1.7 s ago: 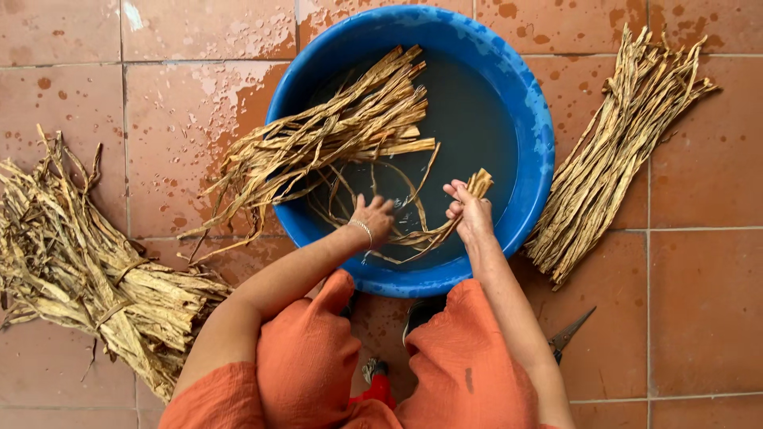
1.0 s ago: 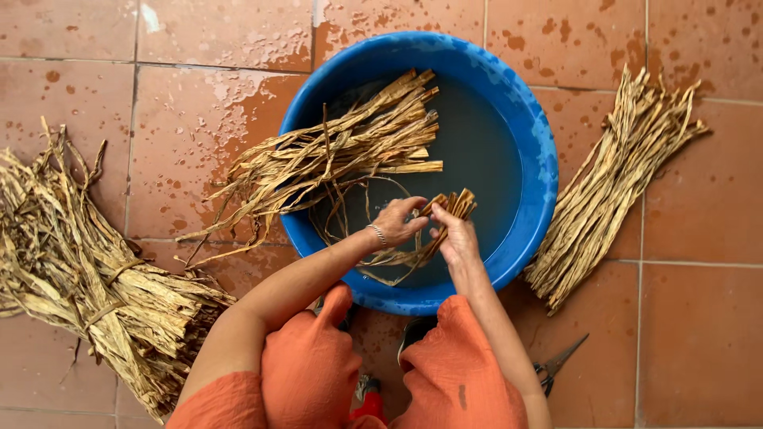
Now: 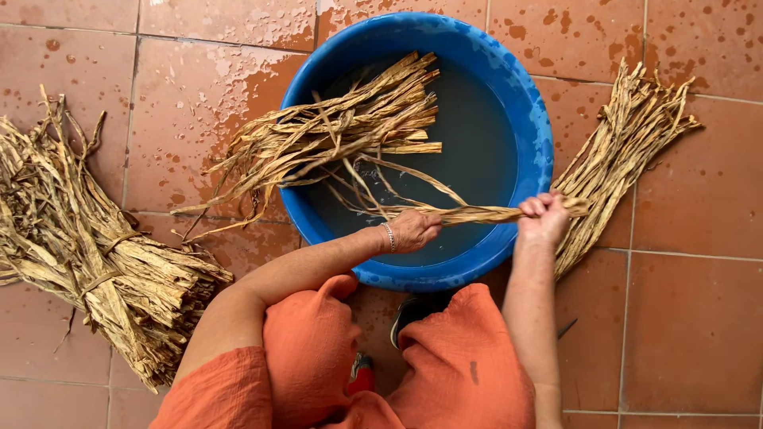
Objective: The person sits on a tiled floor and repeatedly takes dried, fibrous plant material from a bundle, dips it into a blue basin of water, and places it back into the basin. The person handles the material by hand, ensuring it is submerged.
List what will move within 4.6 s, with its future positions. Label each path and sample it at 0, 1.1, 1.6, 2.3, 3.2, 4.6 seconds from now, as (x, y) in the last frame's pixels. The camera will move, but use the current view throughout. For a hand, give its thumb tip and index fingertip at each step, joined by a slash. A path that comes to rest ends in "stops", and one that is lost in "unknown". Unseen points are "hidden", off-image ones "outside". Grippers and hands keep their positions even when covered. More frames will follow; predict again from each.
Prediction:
small bunch of dried plant stalks: (465, 214) (442, 219) (427, 244) (432, 241) (453, 217) (471, 212)
left hand: (438, 229)/(435, 230) (373, 173)/(375, 155) (396, 179)/(397, 175) (425, 212)/(424, 199) (442, 223)/(438, 225) (358, 221)/(359, 208)
right hand: (562, 195)/(552, 193) (485, 192)/(473, 196) (457, 200)/(443, 198) (449, 201)/(447, 197) (518, 190)/(509, 190) (543, 195)/(530, 192)

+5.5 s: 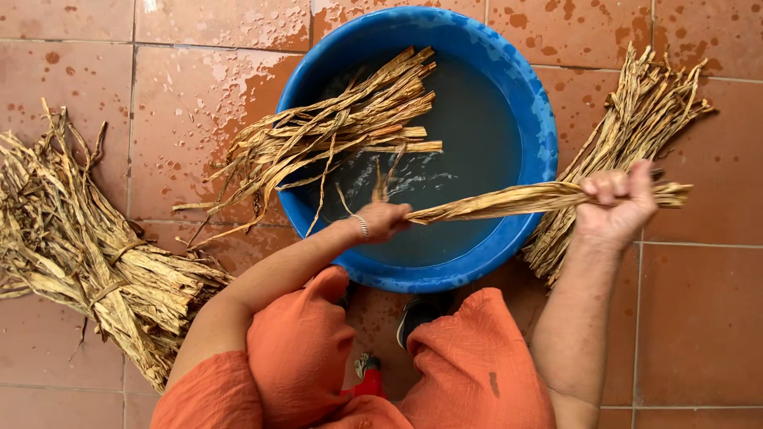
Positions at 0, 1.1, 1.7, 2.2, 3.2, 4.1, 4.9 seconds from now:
small bunch of dried plant stalks: (489, 205) (444, 214) (421, 218) (428, 208) (395, 199) (428, 208) (400, 203)
left hand: (407, 227)/(402, 221) (464, 224)/(464, 178) (457, 208)/(452, 208) (464, 197)/(458, 184) (381, 215)/(373, 214) (423, 218)/(408, 219) (373, 217)/(362, 227)
right hand: (646, 162)/(628, 174) (482, 182)/(467, 182) (494, 164)/(465, 144) (450, 179)/(465, 165) (501, 182)/(516, 176) (462, 159)/(459, 165) (514, 142)/(502, 157)

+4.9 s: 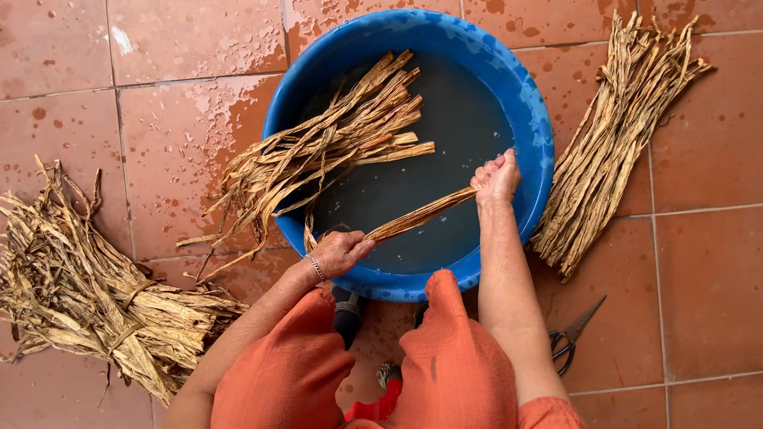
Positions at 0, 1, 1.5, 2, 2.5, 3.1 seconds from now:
small bunch of dried plant stalks: (399, 224) (384, 226) (390, 198) (441, 138) (500, 112) (446, 162)
left hand: (371, 243)/(362, 253) (360, 236)/(357, 236) (345, 224)/(340, 223) (370, 169)/(363, 174) (386, 139)/(389, 139) (418, 130)/(413, 119)
right hand: (514, 148)/(502, 165) (406, 218)/(396, 210) (454, 164)/(466, 170) (570, 95)/(555, 110) (632, 115)/(600, 118) (515, 252)/(529, 222)

